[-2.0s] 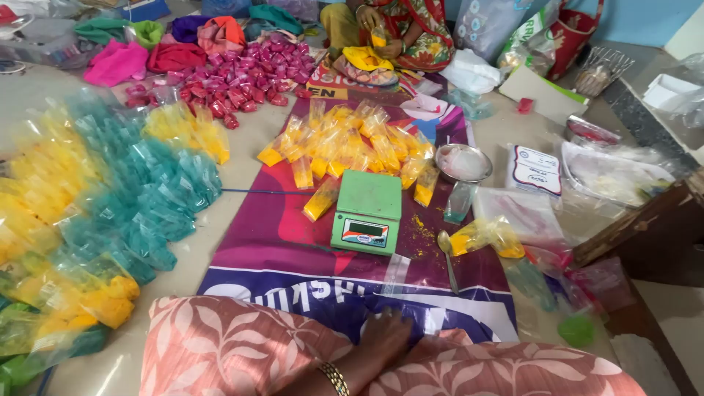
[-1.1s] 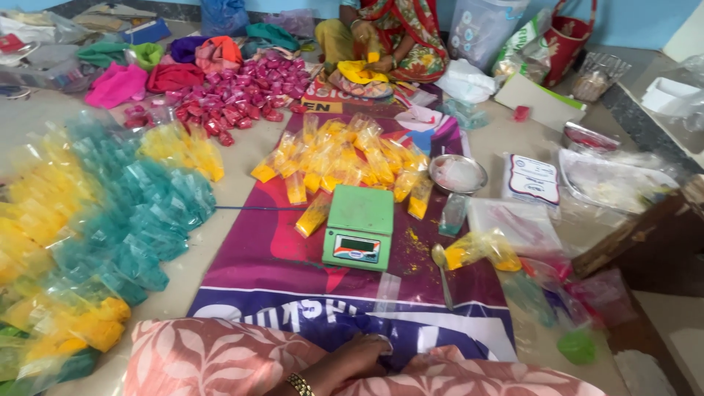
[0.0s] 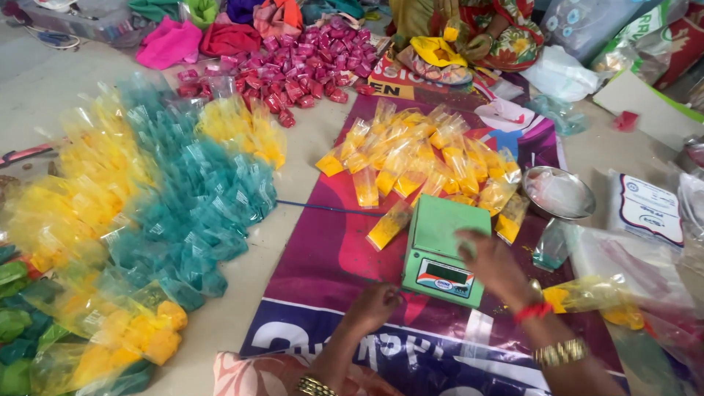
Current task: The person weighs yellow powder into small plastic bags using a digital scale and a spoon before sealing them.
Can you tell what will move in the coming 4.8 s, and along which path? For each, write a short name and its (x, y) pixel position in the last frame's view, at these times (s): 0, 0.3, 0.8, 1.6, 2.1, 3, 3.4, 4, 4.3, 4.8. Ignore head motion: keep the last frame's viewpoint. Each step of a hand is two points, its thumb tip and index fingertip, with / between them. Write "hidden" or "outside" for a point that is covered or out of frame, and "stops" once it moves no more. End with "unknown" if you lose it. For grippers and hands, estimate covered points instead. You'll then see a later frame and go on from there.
green digital scale: (447, 249) (449, 253) (448, 257) (450, 301) (448, 305) (460, 304) stops
small clear bag of yellow powder: (388, 225) (388, 225) (388, 225) (388, 225) (388, 225) (388, 225) (391, 236) (390, 275) (394, 271) (394, 271)
left hand: (400, 297)/(394, 294) (403, 283)/(396, 281) (403, 271)/(405, 287) (411, 308)/(401, 326) (411, 310)/(401, 325) (378, 273)/(371, 276) (371, 259)/(364, 262) (364, 248)/(357, 245) (367, 253)/(362, 250) (369, 251)/(365, 248)
right hand: (457, 250)/(453, 242) (458, 209)/(465, 197) (449, 215)/(453, 207) (454, 257)/(460, 243) (455, 261)/(460, 246) (432, 232)/(436, 220) (414, 230)/(416, 223) (393, 238)/(391, 228) (391, 187)/(404, 164) (363, 191)/(374, 179)

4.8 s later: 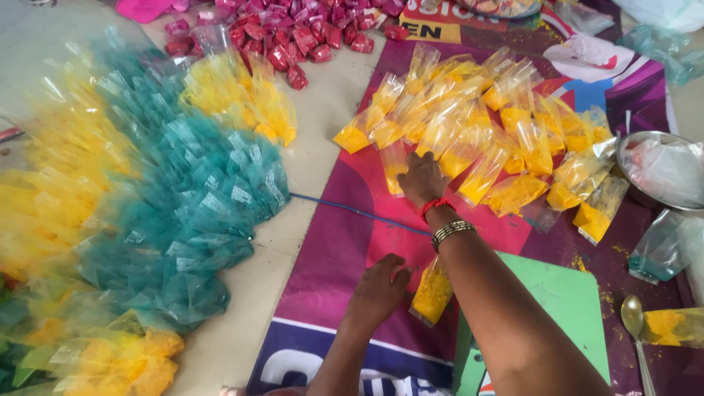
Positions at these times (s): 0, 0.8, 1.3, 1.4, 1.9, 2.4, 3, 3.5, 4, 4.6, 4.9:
small clear bag of yellow powder: (427, 189) (423, 233) (418, 234) (416, 242) (406, 313) stops
small clear bag of yellow powder: (395, 173) (398, 202) (402, 205) (398, 212) (401, 277) (404, 274) (404, 274) (404, 274) (404, 274) hidden hidden
small clear bag of yellow powder: (515, 194) (515, 194) (515, 194) (515, 194) (515, 194) (508, 193) (487, 220) (482, 224) (419, 236) (395, 265) (395, 265)
small clear bag of yellow powder: (600, 211) (600, 211) (600, 211) (600, 211) (600, 211) (600, 211) (600, 211) (600, 211) (600, 211) (587, 211) (574, 213)
small clear bag of yellow powder: (575, 181) (575, 181) (575, 181) (575, 181) (575, 181) (575, 181) (575, 181) (575, 181) (575, 181) (564, 179) (558, 184)
left hand: (406, 270)/(400, 261) (394, 256)/(388, 248) (385, 248)/(375, 238) (376, 240)/(367, 232) (382, 239)/(383, 249) (384, 261)/(377, 241) (395, 264)/(400, 242) (402, 242)/(394, 233) (381, 245)/(376, 246) (390, 245)/(381, 237) (404, 256)/(391, 239)
right hand: (395, 177)/(410, 161) (403, 196)/(406, 188) (423, 203)/(416, 198) (421, 212)/(412, 206) (420, 251)/(411, 246) (520, 178)/(542, 162) (496, 214)/(500, 196) (484, 217)/(479, 210) (430, 228)/(420, 222) (574, 172)/(600, 165) (563, 174)/(578, 172)

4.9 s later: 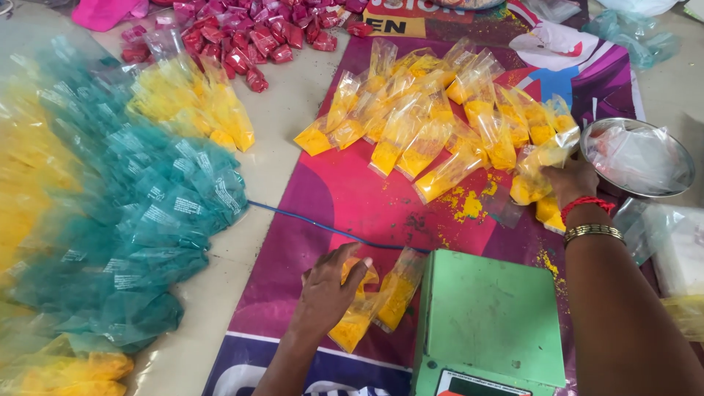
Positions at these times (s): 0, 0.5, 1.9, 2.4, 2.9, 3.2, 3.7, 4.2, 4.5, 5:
small clear bag of yellow powder: (550, 207) (488, 179) (349, 330) stops
small clear bag of yellow powder: (533, 178) (470, 164) (363, 280) (363, 280) (363, 280) hidden hidden hidden hidden hidden
small clear bag of yellow powder: (445, 177) (445, 177) (438, 180) (418, 193) (312, 185) (320, 254) (328, 240) stops
left hand: (367, 263)/(355, 245) (314, 232)/(326, 235) (330, 273)/(329, 270) (325, 278)/(312, 278) (298, 250)/(282, 249) (279, 236)/(270, 234) (303, 261)/(306, 245) (300, 261)/(302, 244) (290, 247)/(283, 234) (284, 239)/(276, 235)
right hand: (537, 168)/(552, 165) (490, 156)/(495, 148) (429, 158)/(451, 117) (424, 158)/(431, 151) (333, 198)/(330, 195) (331, 259)/(318, 252) (385, 267)/(376, 256) (375, 243)/(362, 232) (532, 159)/(551, 138) (522, 154)/(542, 134)

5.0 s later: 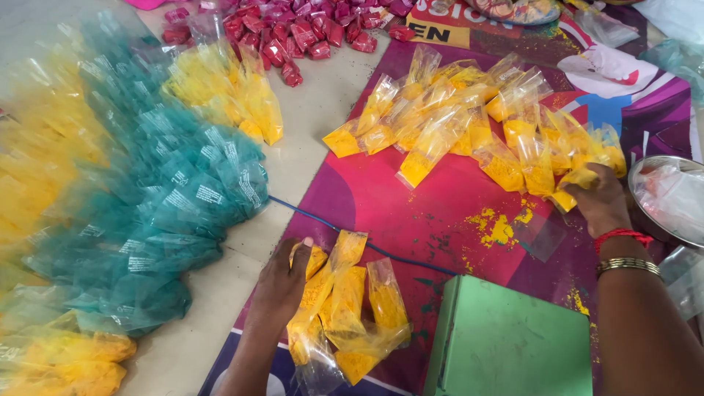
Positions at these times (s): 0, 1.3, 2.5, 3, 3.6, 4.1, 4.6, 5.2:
small clear bag of yellow powder: (574, 189) (436, 197) (362, 239) stops
small clear bag of yellow powder: (422, 160) (422, 160) (382, 195) (458, 188) (482, 218) (539, 206) (549, 250) (575, 279)
left hand: (305, 247)/(296, 240) (316, 253)/(314, 242) (315, 247)/(304, 240) (315, 247)/(303, 240) (317, 247)/(306, 242) stops
right hand: (563, 185)/(587, 166) (447, 214)/(457, 204) (397, 182)/(396, 181) (466, 182)/(470, 173) (492, 193)/(494, 187) (566, 205)/(565, 202) (579, 249)/(579, 242) (446, 217)/(442, 197)

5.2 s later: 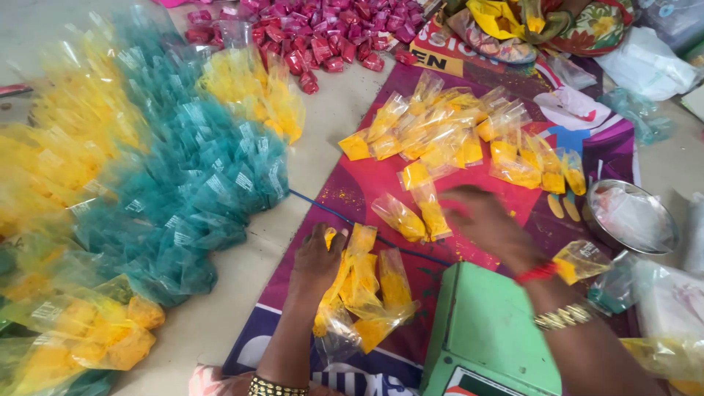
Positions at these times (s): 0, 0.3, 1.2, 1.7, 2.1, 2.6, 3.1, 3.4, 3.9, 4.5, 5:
small clear bag of yellow powder: (400, 219) (397, 214) (390, 203) (399, 203) stops
small clear bag of yellow powder: (432, 213) (432, 213) (432, 213) (432, 213) (434, 214) (443, 198) (438, 196) (449, 181) (479, 200) (589, 300) (599, 297)
left hand: (344, 234)/(328, 227) (346, 232)/(332, 223) (347, 225)/(328, 218) (348, 225)/(329, 218) (348, 226)/(330, 218) (348, 226)/(330, 220) (348, 226)/(331, 220) (349, 223)/(330, 218) (347, 231)/(336, 223) (340, 235)/(330, 224) (315, 231)/(317, 228)
right hand: (454, 212)/(451, 196) (388, 216)/(385, 205) (399, 199)/(401, 193) (425, 188)/(422, 172) (426, 202)/(418, 174) (456, 188)/(461, 185) (449, 196)/(454, 184) (462, 168)/(459, 167) (504, 200)/(502, 196) (601, 284)/(608, 277) (341, 257)/(332, 235)

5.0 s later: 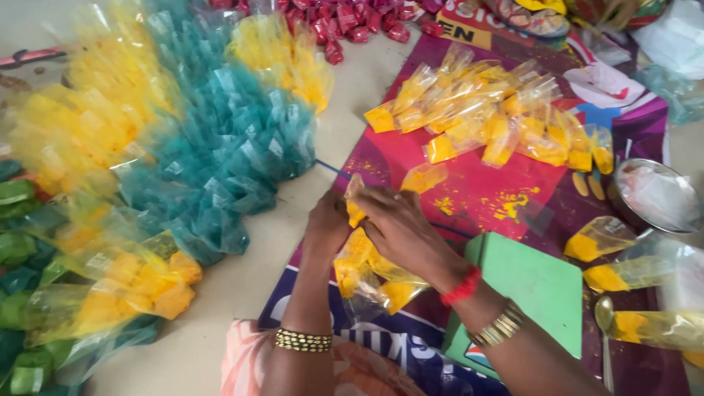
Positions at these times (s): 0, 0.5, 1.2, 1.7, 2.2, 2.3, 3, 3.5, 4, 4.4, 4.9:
small clear bag of yellow powder: (384, 211) (384, 211) (384, 211) (384, 211) (384, 211) (384, 211) (384, 211) (384, 211) (384, 211) (380, 214) (393, 196)
small clear bag of yellow powder: (355, 205) (363, 184) (340, 202) (340, 202) (340, 202) (340, 202) hidden hidden hidden hidden hidden
small clear bag of yellow powder: (385, 244) (385, 244) (385, 244) (381, 248) (385, 194) (374, 184) (303, 223) (307, 222) (299, 214) stops
left hand: (341, 199)/(341, 198) (323, 188)/(322, 178) (316, 191)/(312, 181) (320, 193)/(314, 185) (305, 200)/(299, 191) (298, 201)/(293, 193) (296, 208)/(293, 203) (290, 206)/(292, 200) (294, 204)/(294, 196) (299, 202)/(295, 196) (317, 186)/(316, 173)
right hand: (370, 220)/(361, 200) (374, 174)/(372, 174) (379, 187)/(377, 178) (375, 267)/(389, 258) (415, 184)/(410, 179) (405, 168)/(400, 163) (321, 225)/(320, 227) (329, 230)/(326, 227) (375, 196)/(370, 185) (374, 228)/(361, 215) (403, 180)/(395, 175)

